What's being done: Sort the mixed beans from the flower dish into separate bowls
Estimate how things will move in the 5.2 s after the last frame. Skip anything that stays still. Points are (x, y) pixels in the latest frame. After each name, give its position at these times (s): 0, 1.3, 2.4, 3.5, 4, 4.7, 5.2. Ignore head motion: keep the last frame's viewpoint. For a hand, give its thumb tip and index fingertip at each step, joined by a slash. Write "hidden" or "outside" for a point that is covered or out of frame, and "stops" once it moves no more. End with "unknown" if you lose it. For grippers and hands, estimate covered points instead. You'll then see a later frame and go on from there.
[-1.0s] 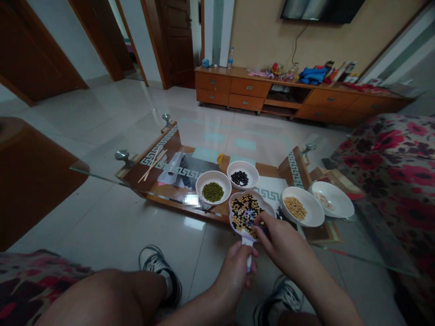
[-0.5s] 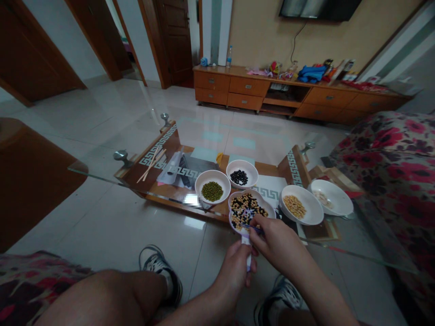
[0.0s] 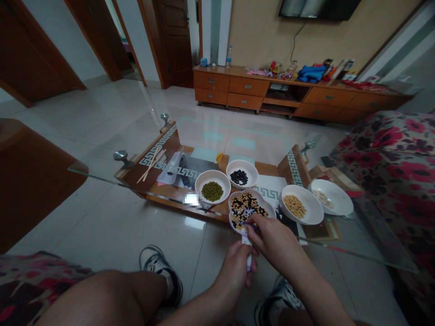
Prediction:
purple tweezers: (251, 225) (250, 224) (300, 212) (257, 231) (256, 229) (302, 210) (315, 209)
right hand: (251, 226)/(250, 229) (249, 226)/(248, 228) (294, 208)/(296, 210) (258, 232)/(257, 234) (259, 231)/(257, 234) (297, 210)/(299, 210) (312, 208)/(318, 210)

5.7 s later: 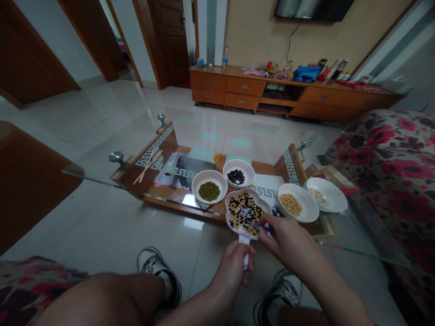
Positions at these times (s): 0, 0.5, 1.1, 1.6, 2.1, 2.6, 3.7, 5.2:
purple tweezers: (262, 228) (255, 228) (253, 227) (255, 227) (255, 222) (231, 200) (252, 227) (252, 227)
right hand: (261, 228)/(259, 227) (257, 229)/(255, 232) (256, 229)/(254, 231) (256, 229)/(255, 233) (255, 223)/(251, 224) (232, 202)/(228, 201) (253, 230)/(252, 232) (253, 228)/(253, 233)

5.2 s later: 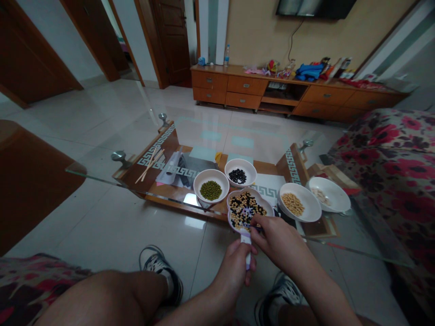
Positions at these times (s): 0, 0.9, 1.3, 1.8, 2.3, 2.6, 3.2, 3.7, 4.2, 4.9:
purple tweezers: (254, 226) (308, 205) (309, 206) (269, 218) (261, 218) (259, 217) (259, 217) (259, 215) (232, 199) (257, 216)
right hand: (255, 228)/(254, 232) (305, 204)/(305, 204) (304, 204)/(307, 205) (268, 219)/(267, 219) (261, 219)/(260, 219) (261, 219)/(259, 219) (260, 219)/(259, 220) (260, 216)/(258, 216) (235, 202)/(231, 199) (257, 215)/(256, 214)

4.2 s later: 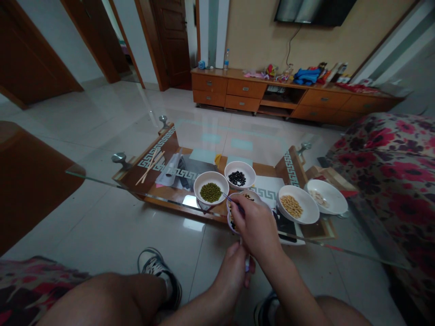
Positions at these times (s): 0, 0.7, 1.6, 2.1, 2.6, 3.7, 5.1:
purple tweezers: (232, 201) (257, 218) (254, 218) (253, 218) (255, 210) (264, 210) (256, 219)
left hand: (250, 239)/(254, 255) (248, 248)/(254, 252) stops
right hand: (235, 204)/(230, 201) (256, 217)/(255, 216) (254, 220)/(253, 218) (253, 220)/(251, 218) (254, 212)/(251, 209) (263, 210)/(263, 210) (257, 221)/(257, 219)

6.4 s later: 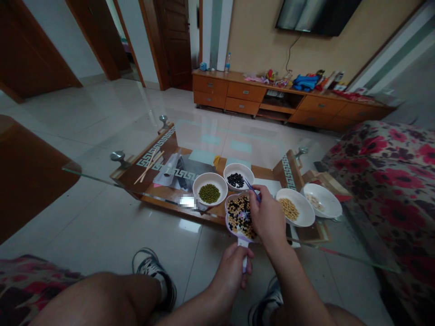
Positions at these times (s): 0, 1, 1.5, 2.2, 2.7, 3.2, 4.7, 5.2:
purple tweezers: (252, 189) (256, 222) (256, 222) (256, 221) (256, 221) (254, 216) (259, 211) (246, 227)
right hand: (252, 192)/(252, 188) (258, 223)/(257, 221) (258, 225)/(257, 223) (257, 223)/(256, 222) (258, 223)/(257, 222) (255, 218)/(253, 217) (262, 216)/(261, 212) (252, 228)/(249, 229)

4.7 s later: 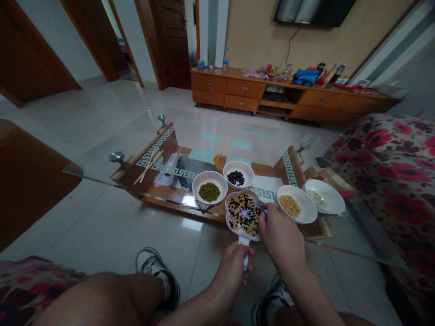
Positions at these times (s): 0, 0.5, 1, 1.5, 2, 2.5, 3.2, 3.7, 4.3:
purple tweezers: (260, 208) (247, 225) (250, 219) (250, 219) (248, 219) (247, 219) (248, 219) (299, 207) (264, 215)
right hand: (263, 213)/(262, 209) (253, 226)/(250, 227) (253, 220)/(254, 222) (252, 222)/(252, 224) (251, 222)/(252, 224) (250, 222)/(252, 224) (251, 222)/(252, 225) (298, 206)/(300, 209) (264, 215)/(264, 217)

